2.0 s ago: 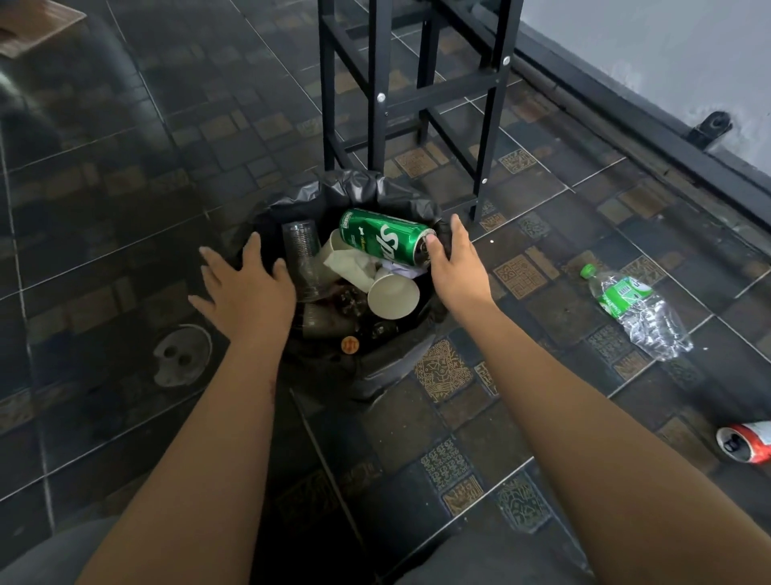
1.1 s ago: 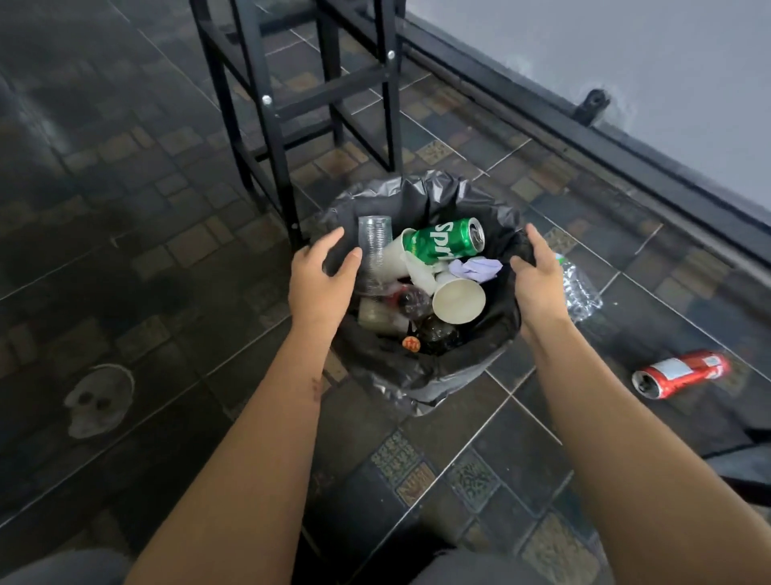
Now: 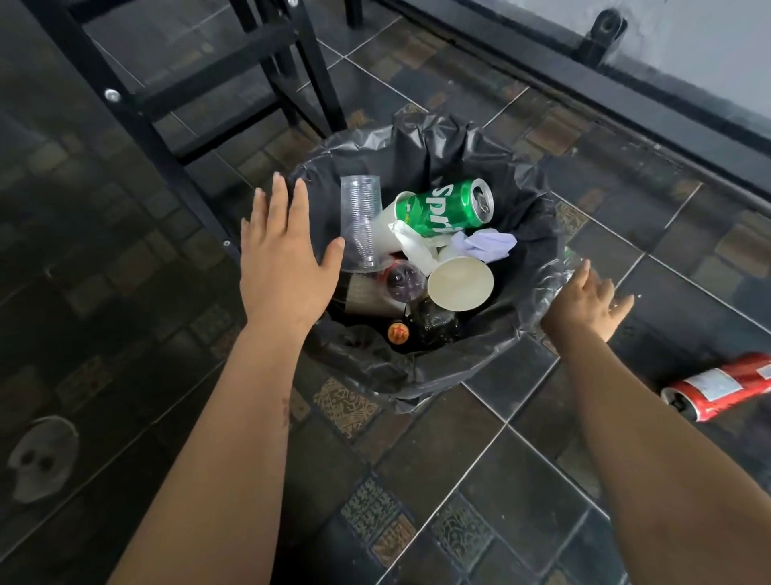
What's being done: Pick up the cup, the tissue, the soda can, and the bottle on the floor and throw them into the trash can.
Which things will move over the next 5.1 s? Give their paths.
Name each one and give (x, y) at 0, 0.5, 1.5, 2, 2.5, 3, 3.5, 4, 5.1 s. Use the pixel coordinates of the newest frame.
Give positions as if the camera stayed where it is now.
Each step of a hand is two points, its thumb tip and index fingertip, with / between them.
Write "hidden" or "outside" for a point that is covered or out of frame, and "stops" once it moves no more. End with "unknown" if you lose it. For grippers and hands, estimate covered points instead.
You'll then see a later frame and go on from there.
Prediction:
clear plastic bottle with green label: (559, 277) (558, 285) (383, 245) stops
red soda can: (720, 387) (720, 387) (720, 387) (720, 387) (720, 387) (720, 387) (720, 387) (720, 387) (710, 274)
white paper cup: hidden hidden hidden hidden outside outside outside (617, 508) (747, 436)
left hand: (335, 235)/(294, 177) (333, 233)/(292, 178) (316, 246)/(285, 212) (308, 240)/(277, 206) (508, 341)/(483, 280) (617, 505)/(597, 432) (602, 512)/(592, 447) (699, 448)/(703, 395) (726, 336)/(748, 281)
right hand: (546, 303)/(593, 261) (551, 315)/(571, 306) (494, 221)/(519, 191) (507, 254)/(555, 226) (603, 411)/(657, 375) outside outside/(621, 584) (586, 500)/(629, 475) (699, 403)/(760, 408)

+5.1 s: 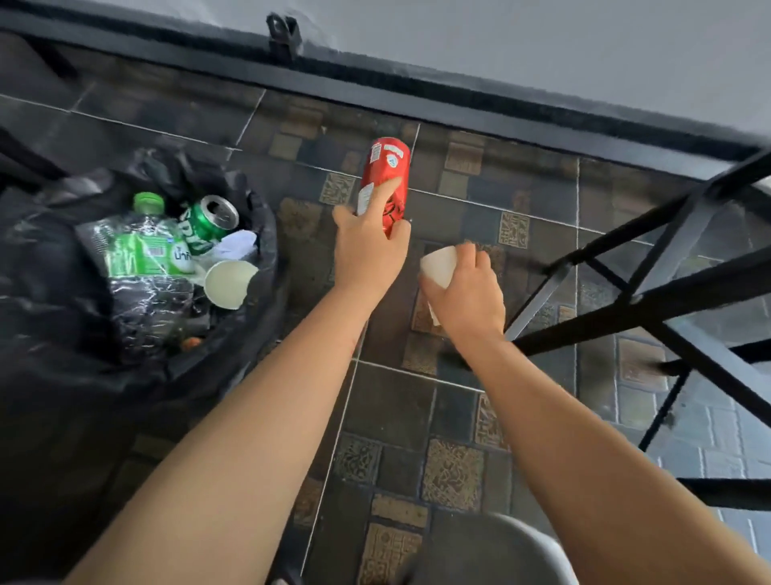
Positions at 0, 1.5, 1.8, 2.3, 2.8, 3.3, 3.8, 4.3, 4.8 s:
trash can with black liner: (139, 277) (152, 278) (157, 284) hidden hidden hidden hidden hidden outside
green Sprite can: (207, 223) (207, 224) (240, 228) outside hidden hidden hidden hidden outside
clear plastic bottle with green label: (149, 275) (147, 256) (169, 262) hidden hidden hidden hidden hidden outside
red soda can: (384, 183) (110, 326) (96, 346) hidden hidden hidden hidden hidden outside
white paper cup: (440, 275) (184, 303) (190, 315) hidden hidden hidden hidden hidden outside
left hand: (398, 219)/(393, 179) (27, 321)/(8, 282) (3, 329)/outside unknown
right hand: (422, 270)/(457, 255) (275, 243)/(252, 177) (317, 249)/(293, 167) unknown

